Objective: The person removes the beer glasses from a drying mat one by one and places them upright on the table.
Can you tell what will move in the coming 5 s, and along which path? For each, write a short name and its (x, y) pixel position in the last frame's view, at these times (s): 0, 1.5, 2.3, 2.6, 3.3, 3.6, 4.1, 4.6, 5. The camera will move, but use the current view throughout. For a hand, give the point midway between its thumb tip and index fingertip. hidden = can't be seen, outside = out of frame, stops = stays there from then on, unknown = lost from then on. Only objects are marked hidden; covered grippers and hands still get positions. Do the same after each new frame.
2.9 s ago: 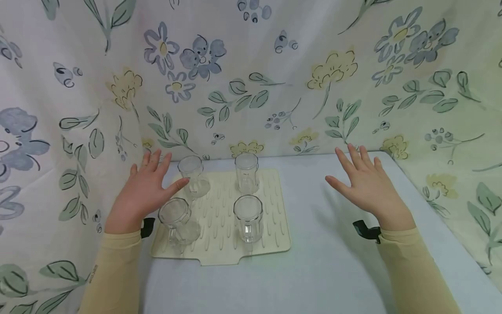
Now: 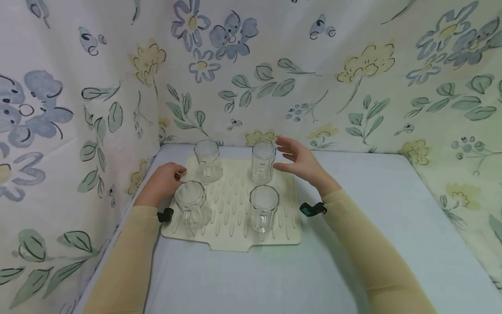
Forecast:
clear glass beer mug: (263, 162) (263, 162) (264, 161) (267, 158) (272, 147) (278, 143) (289, 146) (295, 149) (295, 149)
left hand: (182, 176) (183, 176) (181, 174) (176, 167) (164, 152) (167, 150) (183, 148) (207, 148) (234, 150)
right hand: (275, 152) (263, 162) (265, 160) (268, 157) (274, 147) (279, 144) (290, 147) (296, 152) (295, 153)

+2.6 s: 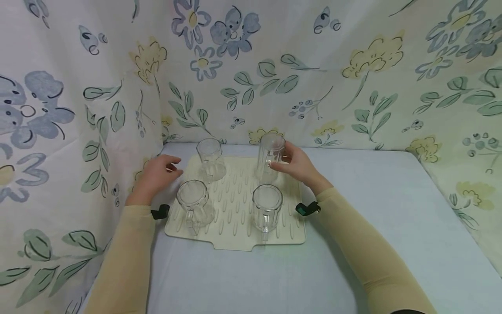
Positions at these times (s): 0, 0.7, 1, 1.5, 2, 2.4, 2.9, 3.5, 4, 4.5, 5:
clear glass beer mug: (270, 156) (275, 146) (282, 142) (292, 145) (299, 148) (298, 148) (297, 153) (293, 157) stops
left hand: (179, 166) (166, 151) (169, 150) (184, 147) (208, 148) (236, 150) (265, 152) (283, 158) stops
right hand: (271, 155) (277, 146) (282, 142) (293, 145) (299, 151) (299, 152) (295, 154) stops

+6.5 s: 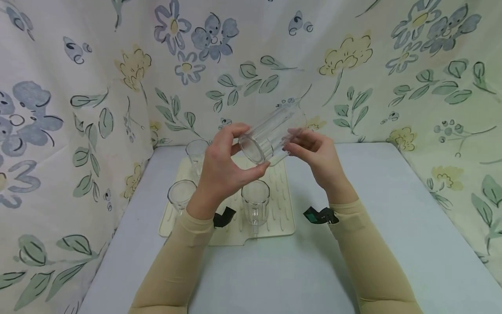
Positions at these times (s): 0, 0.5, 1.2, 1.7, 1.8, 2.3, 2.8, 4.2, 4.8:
clear glass beer mug: (272, 134) (274, 133) (275, 131) (297, 126) (304, 124) (337, 120) (353, 129) (369, 151) (364, 153)
left hand: (258, 147) (259, 148) (259, 148) (254, 144) (252, 142) (241, 137) (238, 135) (224, 128) (153, 119)
right hand: (288, 141) (286, 145) (290, 138) (313, 133) (320, 131) (354, 128) (366, 134) (383, 155) (381, 156)

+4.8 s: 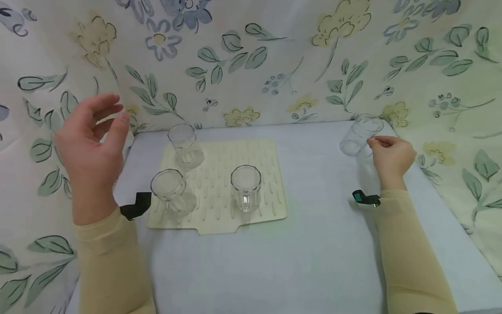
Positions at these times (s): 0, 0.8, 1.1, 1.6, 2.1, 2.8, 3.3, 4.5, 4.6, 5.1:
left hand: (118, 104) (149, 141) (158, 147) (169, 154) (172, 157) (168, 160) stops
right hand: (375, 137) (373, 136) (373, 136) (373, 136) (376, 133) (349, 96) (262, 77) (176, 132) (176, 135) (175, 137)

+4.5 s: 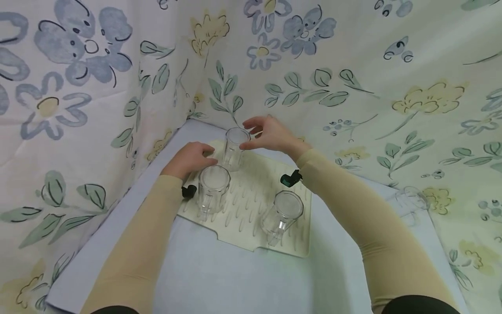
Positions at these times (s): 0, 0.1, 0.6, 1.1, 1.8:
clear glass beer mug: (235, 148) (235, 148) (234, 149) (241, 143) (263, 129)
right hand: (240, 136) (239, 138) (237, 140) (246, 132) (273, 116)

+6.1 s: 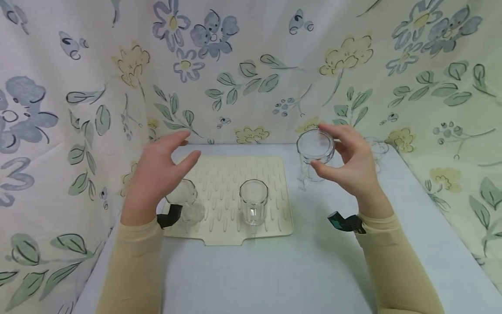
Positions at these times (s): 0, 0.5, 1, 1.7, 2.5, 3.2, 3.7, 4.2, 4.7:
clear glass beer mug: (315, 154) (309, 158) (305, 161) (299, 166) (291, 170) (290, 169) (295, 156) (297, 145) (296, 138)
left hand: (192, 142) (231, 148) (252, 152) (283, 159) (295, 169) (294, 167) (287, 160) (281, 153) (278, 148)
right hand: (318, 147) (305, 154) (299, 158) (292, 164) (285, 168) (285, 166) (301, 156) (343, 126) (311, 147)

